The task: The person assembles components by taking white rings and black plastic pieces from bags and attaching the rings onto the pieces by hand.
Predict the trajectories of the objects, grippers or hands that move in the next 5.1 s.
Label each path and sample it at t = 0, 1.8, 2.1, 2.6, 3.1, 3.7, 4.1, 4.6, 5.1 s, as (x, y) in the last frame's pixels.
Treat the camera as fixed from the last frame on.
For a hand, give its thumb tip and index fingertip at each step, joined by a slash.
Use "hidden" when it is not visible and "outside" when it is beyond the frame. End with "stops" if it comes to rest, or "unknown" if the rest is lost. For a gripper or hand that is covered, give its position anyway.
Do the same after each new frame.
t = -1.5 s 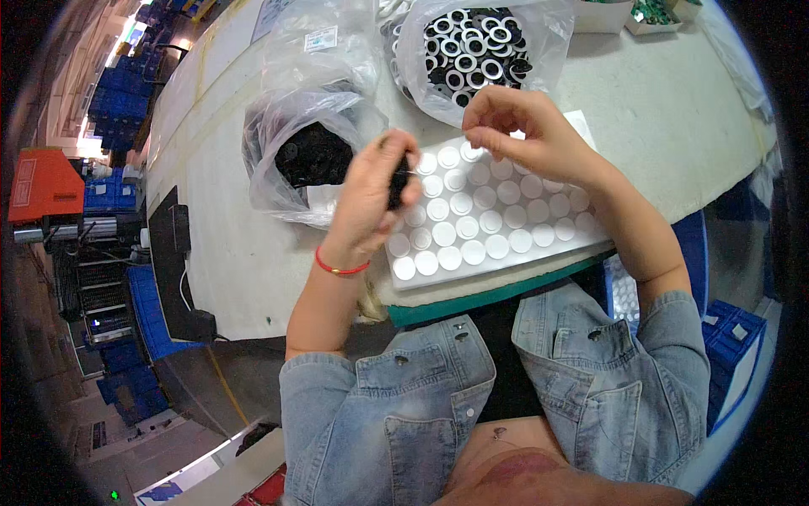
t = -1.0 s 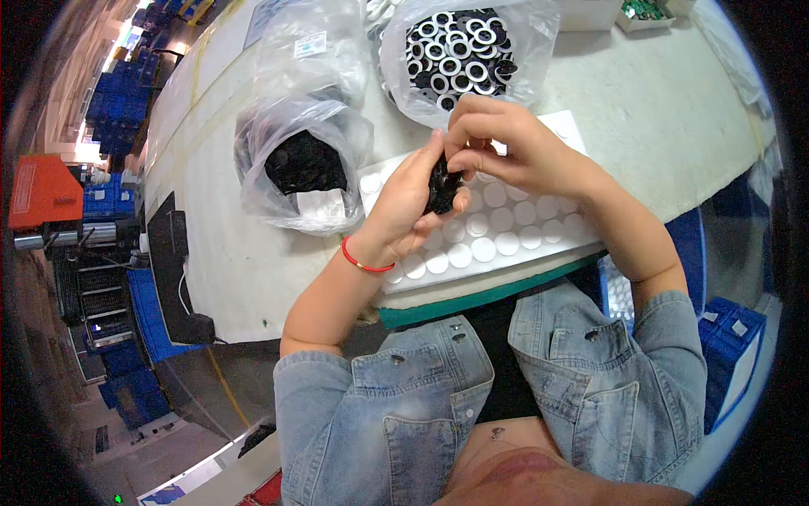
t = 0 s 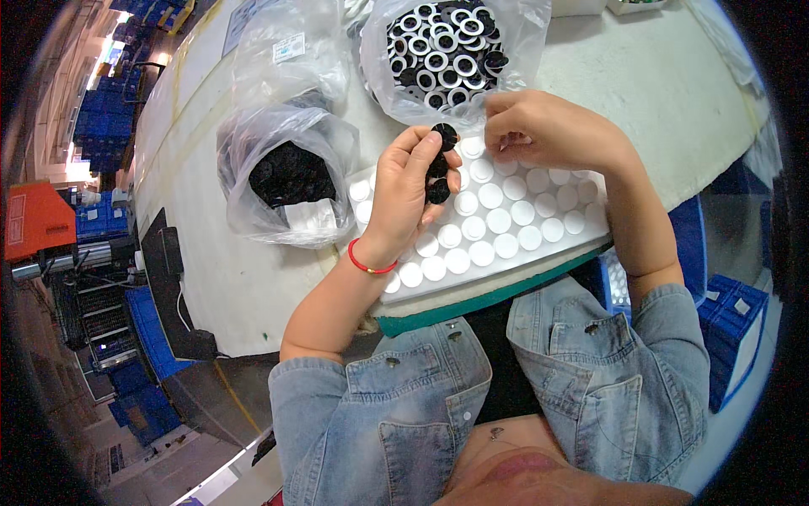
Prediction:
handful of black plastic discs: (437, 180) (438, 180) (438, 177) (445, 182) (453, 191) (446, 185) (448, 187) stops
black plastic disc: (444, 137) (460, 142) (458, 140) hidden hidden hidden hidden hidden hidden
black plastic disc: hidden hidden hidden hidden hidden (452, 142) (461, 142) (459, 140) (469, 142)
white ring: hidden hidden hidden hidden hidden hidden hidden (510, 159) (469, 143)
left hand: (430, 131)/(448, 142) (459, 153)/(473, 152) (460, 155)/(464, 149) (415, 120)/(458, 127) (446, 135)/(458, 126) (449, 139)/(465, 124) (459, 140)/(472, 127) (455, 137)/(471, 136) (448, 133)/(481, 143)
right hand: (503, 152)/(502, 143) (470, 135)/(476, 127) (466, 150)/(472, 133) (475, 108)/(463, 76) (468, 171)/(467, 145) (504, 123)/(497, 116) (501, 128)/(502, 120) (512, 151)/(517, 141) (469, 130)/(480, 125)

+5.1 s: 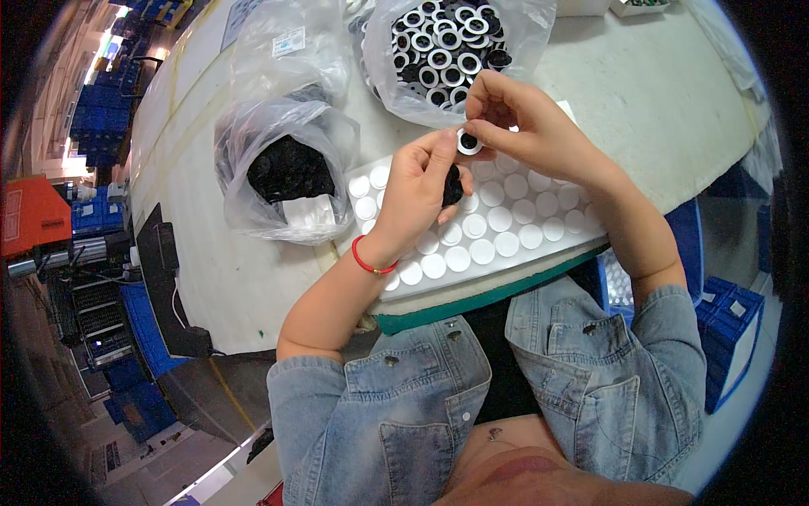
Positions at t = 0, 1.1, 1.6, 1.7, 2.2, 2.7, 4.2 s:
handful of black plastic discs: (453, 186) (443, 182) (447, 183) (447, 184) (438, 182) (429, 169) (438, 175)
black plastic disc: hidden hidden hidden hidden hidden (436, 122) (464, 133)
left hand: (449, 130)/(481, 140) (472, 155)/(464, 135) (410, 118)/(457, 125) (414, 122)/(457, 125) (407, 114)/(467, 134) (434, 124)/(441, 107) (467, 143)/(477, 139)
right hand: (469, 128)/(481, 122) (472, 130)/(466, 109) (459, 193)/(455, 167) (458, 202)/(454, 171) (469, 171)/(468, 153) (497, 190)/(491, 183) (470, 135)/(482, 135)

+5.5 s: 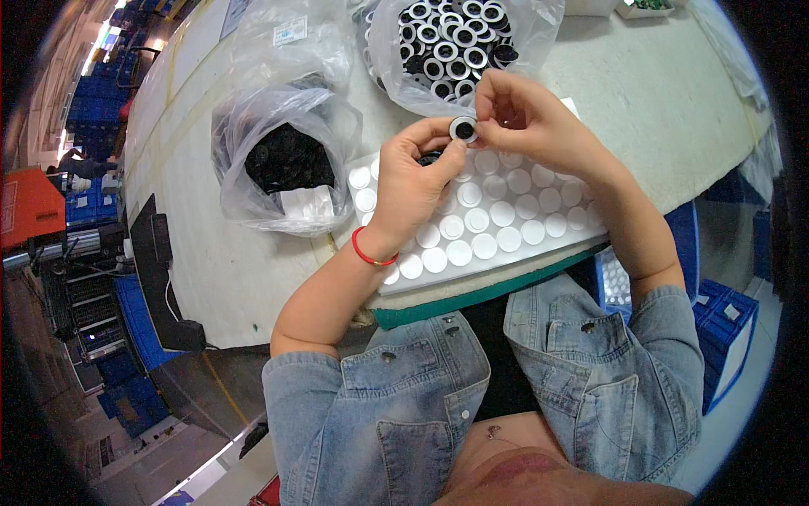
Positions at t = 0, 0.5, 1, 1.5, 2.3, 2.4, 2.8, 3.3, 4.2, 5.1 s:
handful of black plastic discs: (430, 159) (443, 166) (448, 178) (456, 183) (449, 175) (445, 172) (445, 168) (435, 159) stops
black plastic disc: hidden hidden hidden hidden (452, 127) (448, 124) (454, 127) (465, 129) (475, 137) (472, 98)
white ring: hidden hidden hidden hidden hidden hidden hidden (544, 196) (475, 136) (472, 98)
left hand: (465, 140)/(469, 128) (476, 146)/(469, 135) (416, 107)/(472, 127) (437, 119)/(469, 126) (455, 132)/(468, 111) (451, 124)/(465, 110) (452, 123)/(464, 125) (469, 133)/(478, 117) (475, 149)/(487, 136) (474, 140)/(479, 129)
right hand: (478, 130)/(487, 118) (481, 118)/(476, 99) (468, 161)/(458, 138) (465, 182)/(453, 150) (480, 132)/(489, 119) (495, 145)/(500, 133) (519, 176)/(521, 170) (538, 187)/(544, 171) (480, 125)/(490, 120) (490, 105)/(487, 80)

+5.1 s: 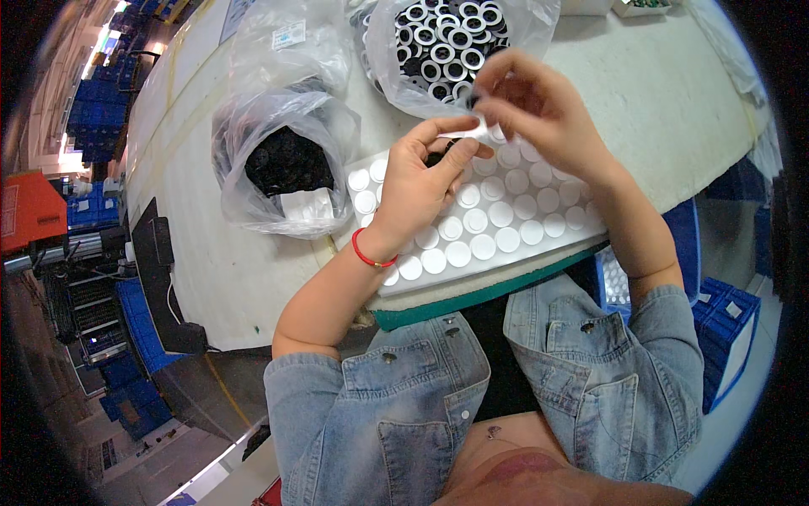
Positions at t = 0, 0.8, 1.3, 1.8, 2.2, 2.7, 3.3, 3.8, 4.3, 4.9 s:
handful of black plastic discs: (437, 157) (437, 169) (439, 173) (440, 162) (437, 163) (437, 164) (440, 167) (449, 185) (448, 195) (442, 167)
black plastic disc: hidden (447, 130) (460, 132) (476, 134) (477, 134) (474, 138) (473, 138) hidden hidden hidden
white ring: hidden (524, 125) (523, 124) (515, 157) (477, 134) (474, 138) (473, 137) hidden hidden hidden
black plastic disc: hidden hidden hidden hidden hidden hidden hidden hidden (466, 164) (444, 131)
left hand: (473, 141)/(478, 130) (441, 119)/(464, 121) (450, 124)/(468, 116) (475, 144)/(486, 128) (471, 142)/(488, 131) (469, 148)/(483, 131) (476, 151)/(470, 137) (398, 110)/(466, 112) (462, 137)/(478, 114) (446, 127)/(461, 107)
right hand: (488, 105)/(485, 81) (528, 120)/(526, 111) (526, 111)/(528, 104) (515, 146)/(523, 142) (483, 125)/(494, 116) (479, 126)/(488, 118) (476, 142)/(477, 123) (477, 151)/(466, 131) (475, 178)/(472, 153) (504, 206)/(499, 201)

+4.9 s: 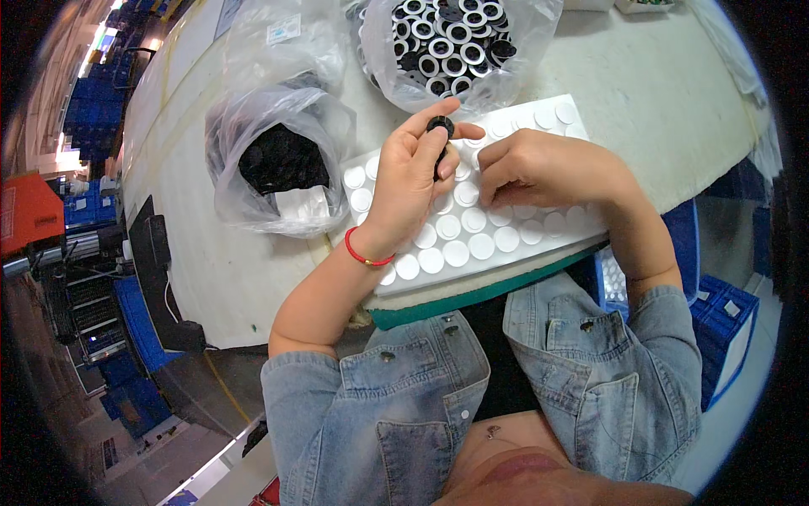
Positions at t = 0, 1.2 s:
handful of black plastic discs: (439, 164) (456, 174)
black plastic disc: (440, 128) (476, 137)
left hand: (442, 124)/(458, 103) (462, 128)/(494, 146)
right hand: (502, 204)/(497, 199) (479, 125)/(486, 119)

